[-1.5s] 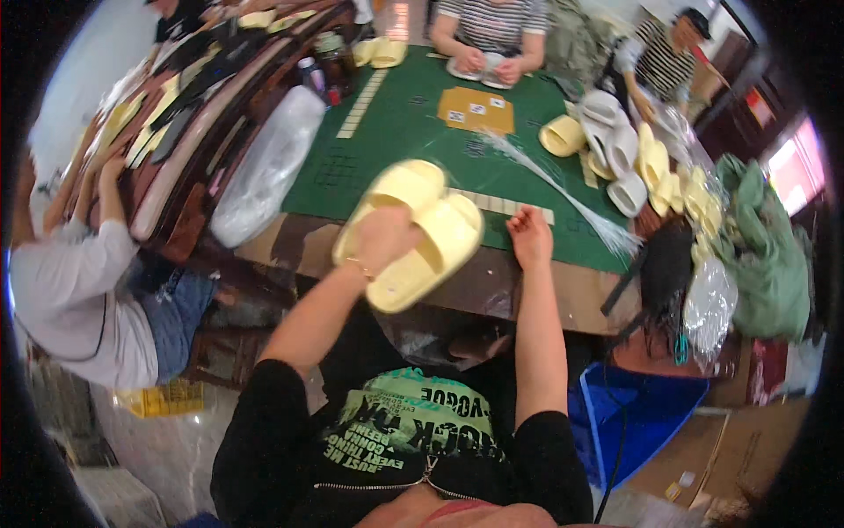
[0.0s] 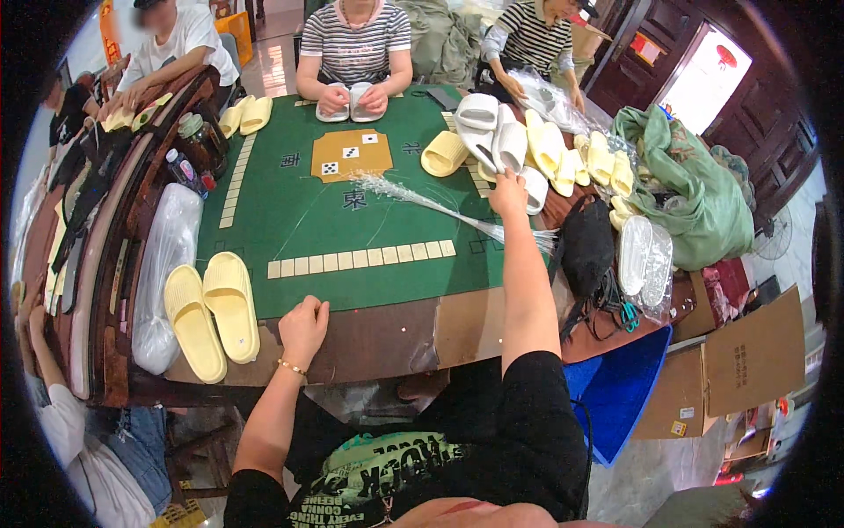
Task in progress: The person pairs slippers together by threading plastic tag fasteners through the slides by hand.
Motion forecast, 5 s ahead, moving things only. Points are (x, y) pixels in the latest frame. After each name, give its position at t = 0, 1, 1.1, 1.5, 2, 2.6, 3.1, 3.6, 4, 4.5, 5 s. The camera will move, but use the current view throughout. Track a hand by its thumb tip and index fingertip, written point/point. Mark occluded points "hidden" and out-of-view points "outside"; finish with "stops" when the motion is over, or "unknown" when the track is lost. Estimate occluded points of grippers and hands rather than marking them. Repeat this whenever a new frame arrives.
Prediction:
light grey ribbed slide: (480, 129) (399, 320) (388, 334) (391, 337) (369, 335) (354, 328) stops
light grey ribbed slide: (510, 143) (443, 281) (433, 285) (432, 282) (411, 301) (410, 300) (418, 317) stops
small plastic tag fastener: hidden hidden hidden hidden hidden (383, 313) (388, 273) (377, 257) (377, 258) (378, 257) (396, 253)
left hand: (324, 304)/(315, 311) (323, 288)/(339, 283) (317, 296)/(330, 288) (377, 330)/(348, 295) (355, 324)/(348, 291) (368, 336)/(366, 334) (377, 273)/(373, 274) (369, 253)/(370, 257) (371, 259)/(373, 258) (376, 266)/(375, 266) (375, 275)/(374, 276)
right hand: (499, 190)/(498, 180) (383, 209)/(387, 192) (390, 236)/(393, 218) (440, 284)/(444, 266) (414, 302)/(408, 288) (403, 315)/(393, 306) (405, 278)/(406, 277) (386, 261)/(388, 261) (386, 265)/(383, 263) (386, 255)/(386, 257) (426, 229)/(421, 235)

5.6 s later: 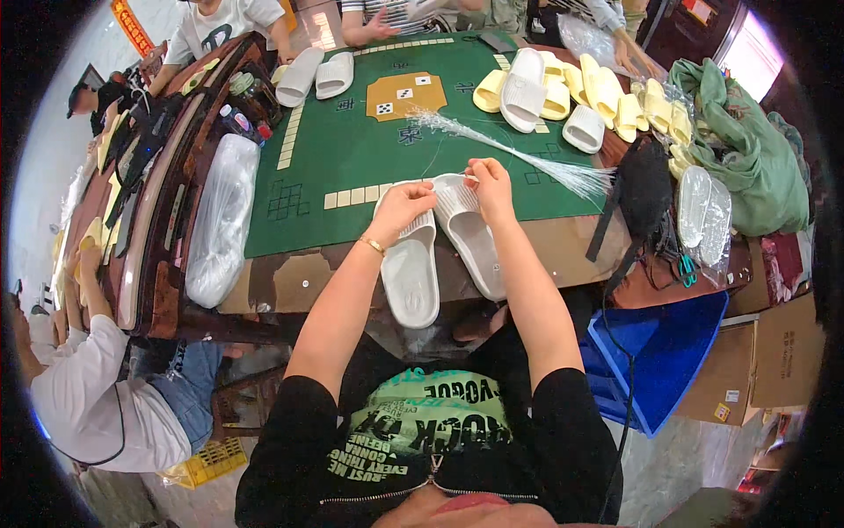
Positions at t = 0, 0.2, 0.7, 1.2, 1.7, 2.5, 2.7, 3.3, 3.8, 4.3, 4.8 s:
small plastic tag fastener: (452, 181) (458, 182) (460, 183) (454, 181) (455, 182) (457, 182) (448, 184) (436, 185) (436, 185) (435, 184) (447, 185)
left hand: (434, 201)/(433, 204) (440, 207)/(438, 209) (443, 223)/(440, 219) (437, 207)/(436, 210) (437, 201)/(437, 207) (440, 199)/(440, 202) (440, 200)/(441, 203) (436, 194)/(436, 199) stops
right hand: (476, 162)/(469, 165) (484, 160)/(478, 161) (488, 160)/(482, 161) (479, 161)/(472, 163) (488, 160)/(483, 163) (489, 159)/(485, 163) (470, 165)/(468, 171) (443, 191)/(445, 190) (449, 185)/(447, 185) (448, 184)/(447, 186) (466, 167)/(459, 178)

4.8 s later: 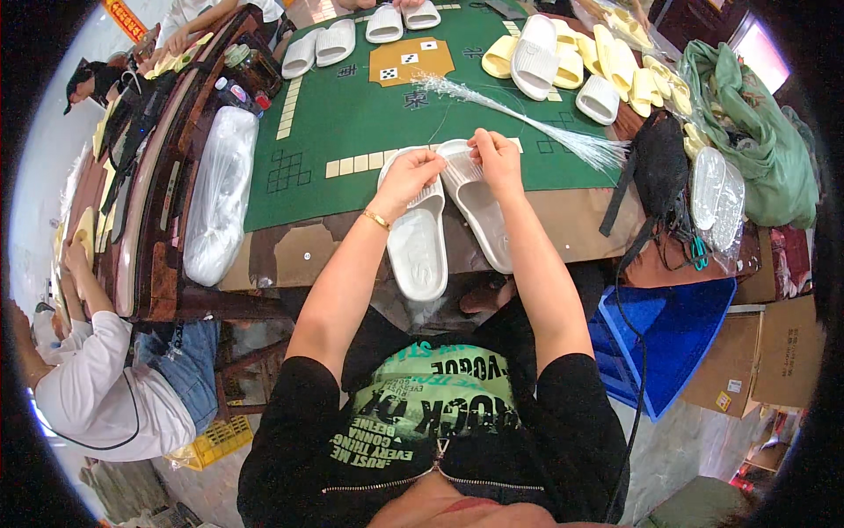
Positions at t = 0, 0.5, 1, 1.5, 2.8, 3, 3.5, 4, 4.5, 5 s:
right hand: (476, 133)/(469, 145) (455, 157)/(456, 157) (463, 144)/(459, 147) (456, 153)/(456, 157) (455, 156)/(456, 158) (465, 149)/(466, 149) (451, 158)/(454, 158) (459, 155)/(454, 149) (454, 160)/(457, 156) (491, 130)/(479, 142)

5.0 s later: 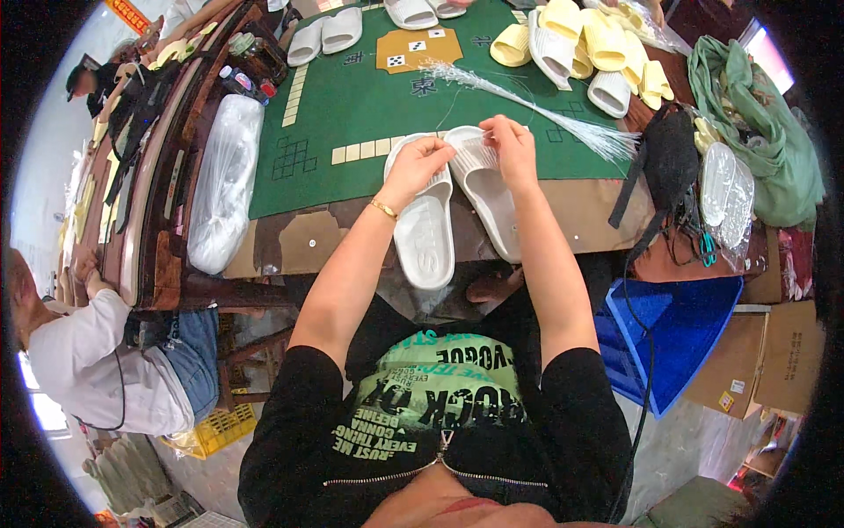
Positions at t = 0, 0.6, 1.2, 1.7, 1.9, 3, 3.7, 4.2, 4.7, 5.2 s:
light grey ribbed slide: (422, 216) (417, 206) (304, 192) (248, 197) (248, 197) hidden hidden hidden hidden hidden
light grey ribbed slide: (485, 195) (485, 195) (362, 203) (295, 193) (295, 193) hidden hidden hidden hidden hidden
light grey ribbed slide: (551, 51) (551, 51) (551, 51) (551, 51) (551, 51) (551, 51) (551, 51) (596, 2) (442, 73) (398, 172)
light grey ribbed slide: (609, 92) (609, 92) (609, 92) (609, 92) (609, 92) (608, 82) (603, 74) (561, 63) (472, 207) (477, 223)
left hand: (453, 150)/(454, 155) (461, 211)/(440, 214) (338, 179)/(322, 185) (384, 181)/(377, 170) (410, 186)/(404, 176) (414, 188)/(409, 179) (411, 189)/(407, 182) (415, 186)/(410, 178) (399, 174)/(396, 168) (384, 171)/(379, 164)
right hand: (500, 117)/(487, 129) (554, 126)/(534, 131) (523, 128)/(506, 135) (519, 124)/(510, 127) (554, 103)/(549, 103) (609, 80)/(603, 83) (626, 68)/(610, 74) (641, 22)/(614, 17) (606, 34)/(583, 45) (446, 130)/(438, 124)

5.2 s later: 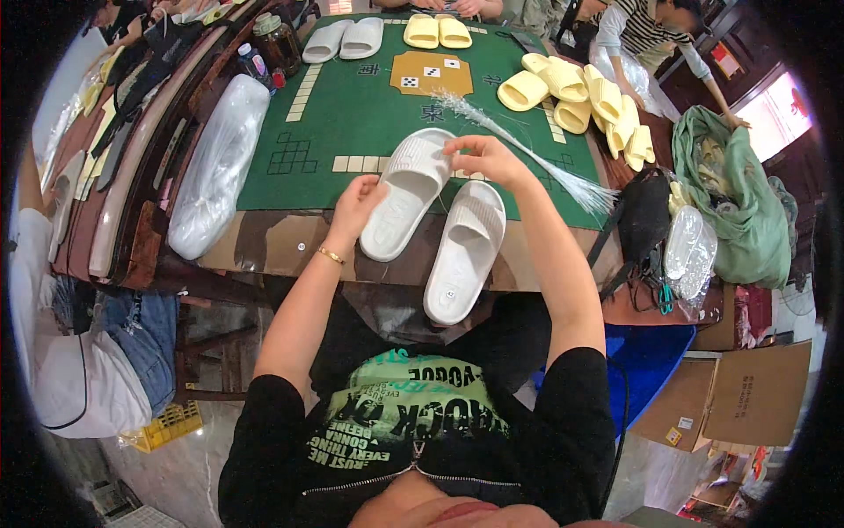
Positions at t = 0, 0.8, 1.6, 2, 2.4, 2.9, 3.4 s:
light grey ribbed slide: (407, 193) (412, 238) (415, 252) stops
left hand: (384, 187)/(378, 179) (390, 244)/(383, 223) (450, 177)/(450, 176) stops
right hand: (454, 160)/(446, 153) (486, 223)/(477, 170) (496, 268)/(485, 109) (473, 259)/(454, 116) (478, 269)/(451, 145) (520, 271)/(501, 171) (541, 266)/(524, 183)

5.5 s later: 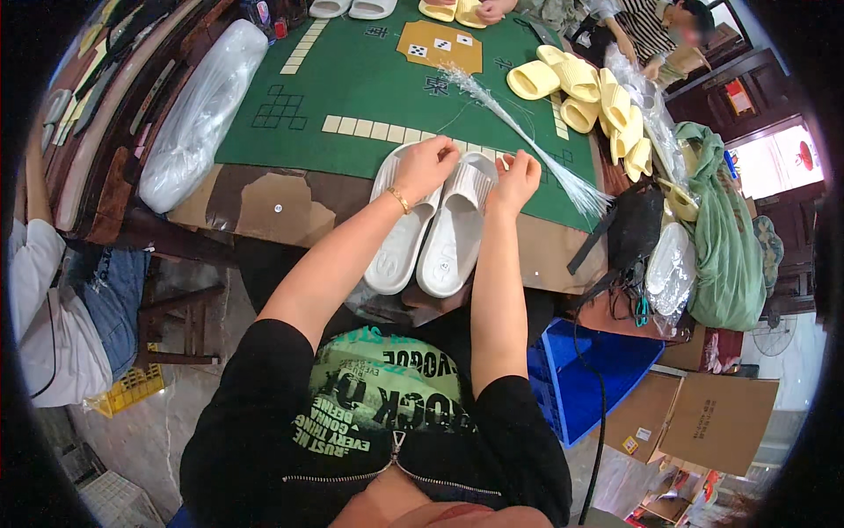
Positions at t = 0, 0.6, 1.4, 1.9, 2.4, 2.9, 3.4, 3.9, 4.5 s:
right hand: (525, 152)/(520, 154) (464, 151)/(466, 149) (489, 146)/(488, 151) (467, 151)/(469, 144) (465, 148)/(468, 150) (469, 151)/(472, 149) (480, 151)/(477, 154) (472, 149)/(473, 149) (468, 149)/(472, 150)

